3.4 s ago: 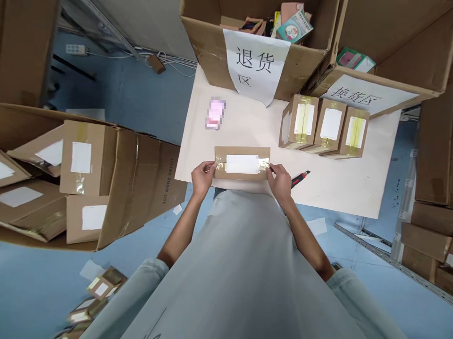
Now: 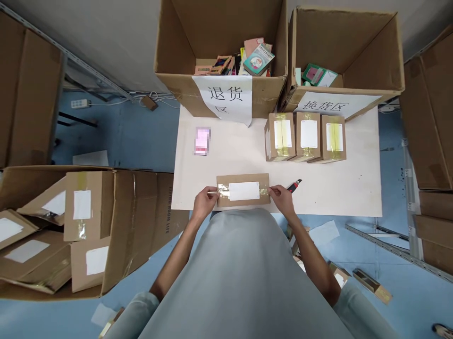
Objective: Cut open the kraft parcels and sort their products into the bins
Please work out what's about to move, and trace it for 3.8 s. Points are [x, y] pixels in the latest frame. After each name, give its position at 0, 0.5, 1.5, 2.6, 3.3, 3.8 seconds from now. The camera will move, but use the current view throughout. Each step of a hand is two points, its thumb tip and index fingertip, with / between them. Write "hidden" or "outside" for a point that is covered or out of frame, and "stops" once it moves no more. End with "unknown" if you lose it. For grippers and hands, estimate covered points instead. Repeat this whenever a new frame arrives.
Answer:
red and black utility knife: [294, 186] [294, 186] [294, 186] [245, 191] [228, 190] [236, 193]
row of three kraft parcels: [308, 137] [308, 133] [323, 137] stops
left hand: [219, 193]/[217, 189] [272, 153]/[267, 143] [264, 157]/[264, 148] [221, 194]/[224, 187] stops

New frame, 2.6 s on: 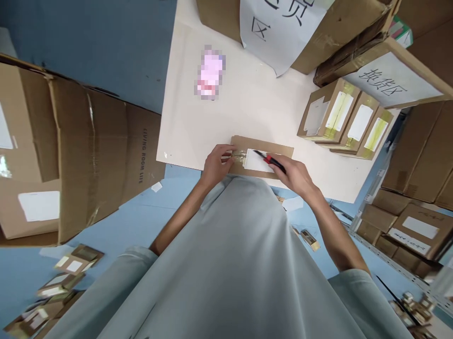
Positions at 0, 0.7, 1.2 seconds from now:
red and black utility knife: [273, 162] [248, 157] [255, 161]
right hand: [271, 164]/[265, 155] [253, 161]/[244, 151] [266, 165]/[253, 156]

